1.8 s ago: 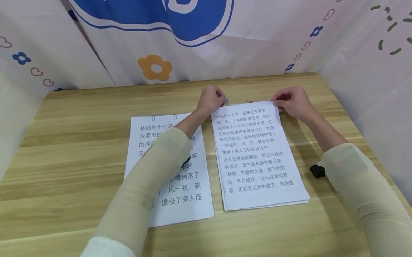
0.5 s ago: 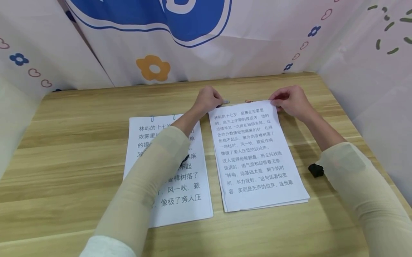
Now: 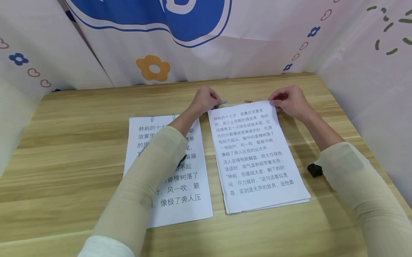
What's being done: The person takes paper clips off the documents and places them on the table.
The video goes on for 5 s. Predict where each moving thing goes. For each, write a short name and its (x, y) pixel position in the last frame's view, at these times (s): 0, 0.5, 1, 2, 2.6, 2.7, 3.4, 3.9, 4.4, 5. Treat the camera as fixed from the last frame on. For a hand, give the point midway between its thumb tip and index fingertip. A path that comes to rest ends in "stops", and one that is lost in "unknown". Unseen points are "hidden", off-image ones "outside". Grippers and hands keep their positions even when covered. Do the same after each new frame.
left hand: (215, 102) (215, 101) (214, 99) (174, 101) (145, 111) (140, 112) (128, 119) stops
right hand: (265, 101) (264, 102) (262, 103) (263, 104) (252, 99) (247, 100) (223, 106) (209, 110) (201, 111) (190, 110)

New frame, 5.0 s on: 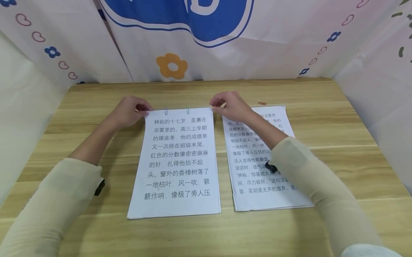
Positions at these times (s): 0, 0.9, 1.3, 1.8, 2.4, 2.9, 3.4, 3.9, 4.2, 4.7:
right hand: (206, 108) (189, 106) (183, 107) stops

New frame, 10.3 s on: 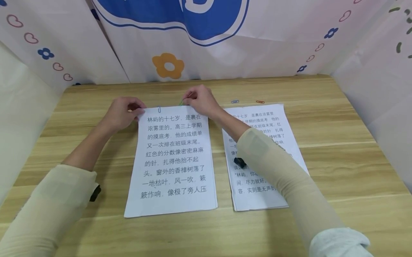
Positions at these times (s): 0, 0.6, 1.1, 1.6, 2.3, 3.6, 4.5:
right hand: (178, 102) (179, 100) (181, 99) (183, 98) (185, 99) stops

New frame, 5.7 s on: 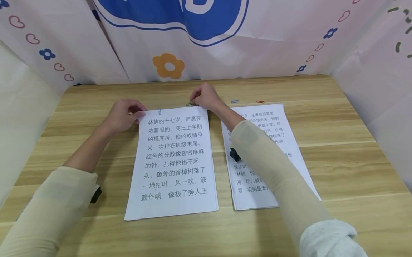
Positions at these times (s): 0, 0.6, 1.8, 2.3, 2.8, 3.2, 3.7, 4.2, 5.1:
left hand: (140, 113) (139, 112) (140, 112) (140, 110) (144, 108) (148, 107) (152, 106) stops
right hand: (186, 101) (187, 100) (196, 107) stops

